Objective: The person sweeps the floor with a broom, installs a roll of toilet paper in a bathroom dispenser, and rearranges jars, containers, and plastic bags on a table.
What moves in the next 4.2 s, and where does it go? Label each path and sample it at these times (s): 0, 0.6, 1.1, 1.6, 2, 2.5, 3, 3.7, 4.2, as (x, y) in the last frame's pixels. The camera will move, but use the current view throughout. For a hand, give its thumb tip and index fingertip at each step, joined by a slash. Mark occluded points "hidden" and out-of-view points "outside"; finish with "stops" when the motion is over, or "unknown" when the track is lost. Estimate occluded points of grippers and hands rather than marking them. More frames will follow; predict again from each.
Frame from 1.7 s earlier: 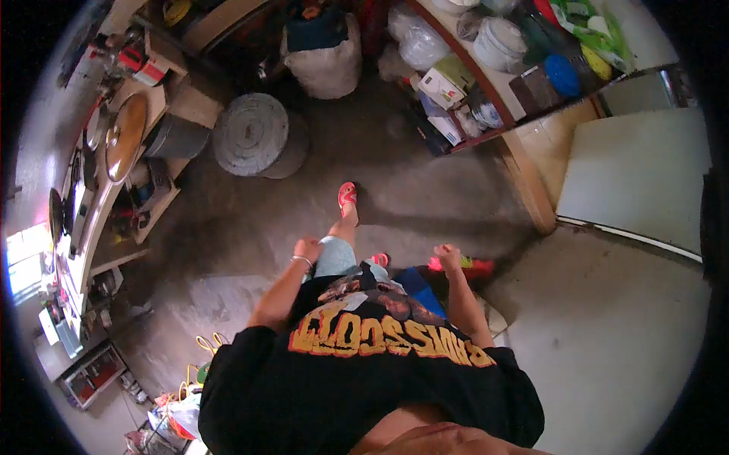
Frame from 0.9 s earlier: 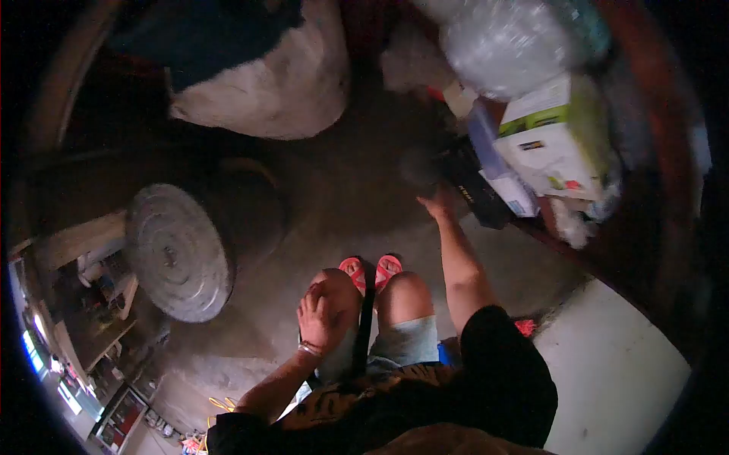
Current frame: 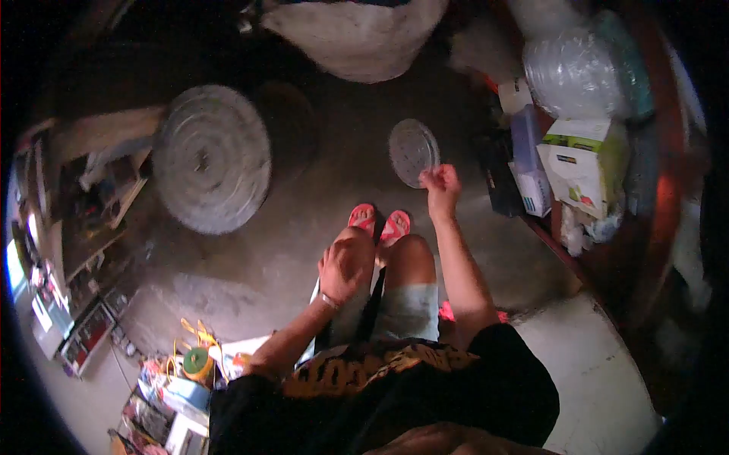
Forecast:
clear round plastic lid: (413, 152) hidden outside hidden hidden hidden hidden hidden hidden
left hand: (363, 267)/(357, 245) outside outside/(268, 432) unknown

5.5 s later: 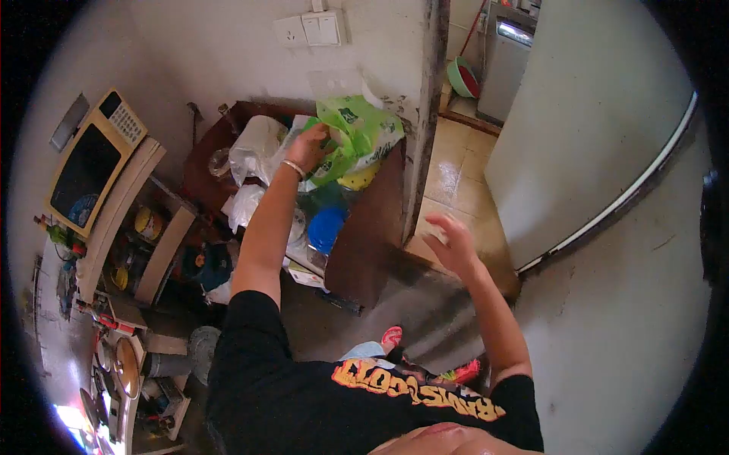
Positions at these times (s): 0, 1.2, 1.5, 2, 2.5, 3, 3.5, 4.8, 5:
white toilet paper roll: hidden (440, 80) (534, 71) (520, 73) (465, 56) (431, 53) (388, 30) (385, 23) (384, 23)
green and white plastic packaging bag: (347, 136) (401, 89) (418, 75) (418, 75) hidden hidden hidden hidden hidden
left hand: (332, 138)/(335, 122) (419, 72)/(410, 53) (529, 64)/(516, 57) (523, 67)/(512, 60) (471, 59)/(461, 55) (427, 52)/(413, 52) (394, 33)/(382, 32) (344, 11)/(347, 15) (344, 7)/(346, 11)
right hand: (426, 237)/(430, 217) (370, 170)/(367, 147) (490, 109)/(480, 103) (533, 75)/(521, 72) (467, 62)/(466, 49) (432, 50)/(431, 51) (393, 24)/(392, 29) (388, 20)/(388, 23) (388, 20)/(387, 23)

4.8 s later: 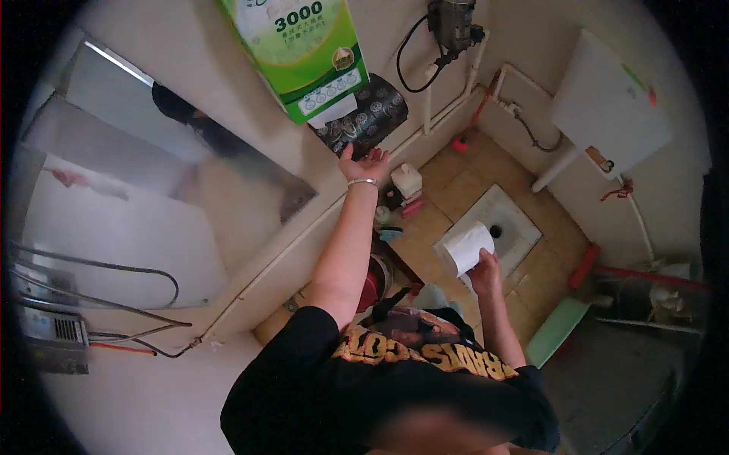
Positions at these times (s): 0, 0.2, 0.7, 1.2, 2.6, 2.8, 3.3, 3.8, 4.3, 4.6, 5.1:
white toilet paper roll: (468, 248) (463, 250) (458, 241) (420, 178) (389, 135) (390, 136) hidden hidden hidden hidden hidden
left hand: (345, 144)/(365, 145) (345, 136)/(360, 135) (341, 146)/(356, 139) (312, 151)/(317, 133) (301, 140)/(312, 125) (309, 148)/(316, 131) (328, 156)/(324, 136) (331, 190)/(322, 176) (333, 344)/(329, 342) (263, 428)/(268, 415) unknown
right hand: (483, 251)/(481, 241) (479, 252)/(479, 242) (473, 241)/(470, 234) (433, 172)/(434, 168) (388, 134)/(406, 129) (388, 142)/(399, 136) (386, 125)/(385, 116) (399, 125)/(395, 125) (401, 141)/(399, 141) (334, 237)/(336, 232) (351, 400)/(354, 395)

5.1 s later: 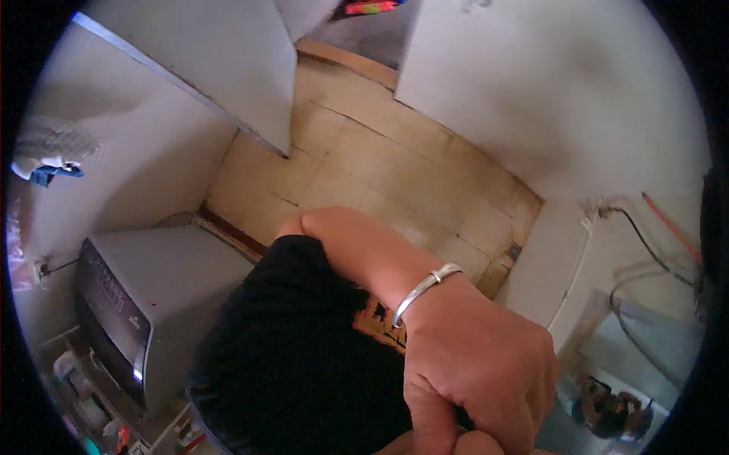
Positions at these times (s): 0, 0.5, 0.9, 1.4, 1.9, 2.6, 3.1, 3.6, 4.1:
left hand: outside/(486, 424) (386, 75)/(386, 77) (261, 85)/(263, 87) outside outside outside outside outside outside
right hand: (464, 296)/(461, 297) (449, 188)/(446, 193) (432, 34)/(437, 35) (431, 43)/(432, 45) (431, 10)/(431, 13) outside outside outside outside

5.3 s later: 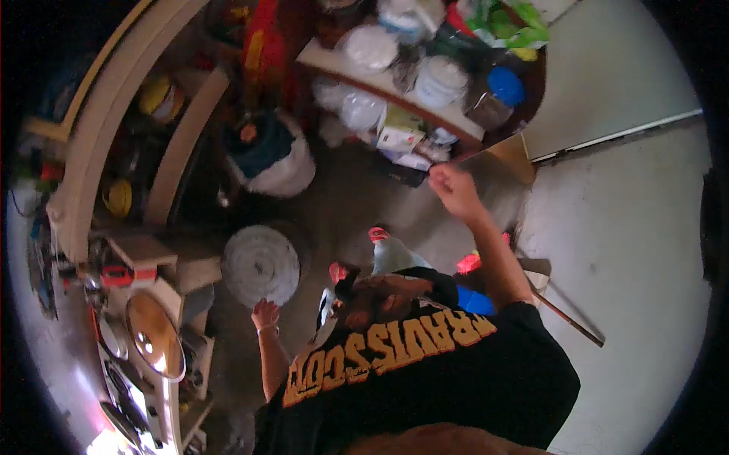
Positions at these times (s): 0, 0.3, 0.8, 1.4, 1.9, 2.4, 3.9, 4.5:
green and white plastic packaging bag: (501, 23) (501, 23) (501, 23) (501, 23) (501, 23) (501, 23) (342, 107) (266, 180)
clear plastic bag of white cups: (412, 14) (412, 14) outside outside outside outside stops
left hand: (263, 298)/(265, 297) (283, 270)/(285, 265) (367, 194)/(366, 194) (389, 97)/(382, 94) (416, 32)/(402, 20) (421, 12)/outside (342, 140)/(324, 140) (267, 178)/(247, 201)
right hand: (432, 181)/(434, 172) (484, 25)/(483, 17) outside outside outside outside (493, 36)/(481, 15) (508, 15)/(504, 3)

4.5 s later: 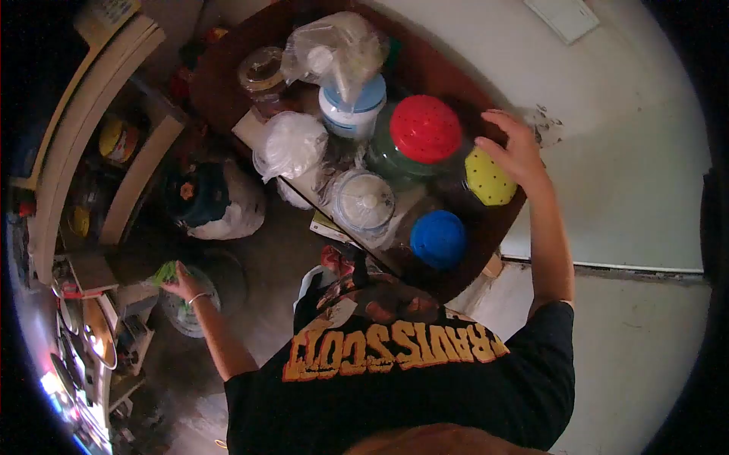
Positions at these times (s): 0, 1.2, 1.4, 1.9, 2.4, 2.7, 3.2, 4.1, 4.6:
clear round plastic lid: (293, 143) (293, 143) (293, 143) (289, 143) (253, 148) (381, 195) (496, 190) (484, 211) (481, 212)
green and white plastic packaging bag: (167, 275) (207, 281) stops
red perforated plastic bowl: (425, 127) (464, 108) (455, 205) (440, 225) stops
left hand: (178, 262)/(164, 272) (416, 174)/(383, 111) (412, 173)/(383, 117) (295, 167)/(263, 141) (261, 179)/(248, 164) (379, 257)/(370, 215) (302, 154)/(286, 129) (294, 139)/(284, 129) (293, 135)/(285, 121)
right hand: (480, 140)/(485, 115) (472, 155)/(459, 82) (476, 240)/(445, 172) (451, 253)/(435, 208) (441, 233)/(430, 190) (413, 192)/(414, 138) (525, 195)/(535, 162) (512, 212)/(521, 183) (508, 211)/(517, 185)

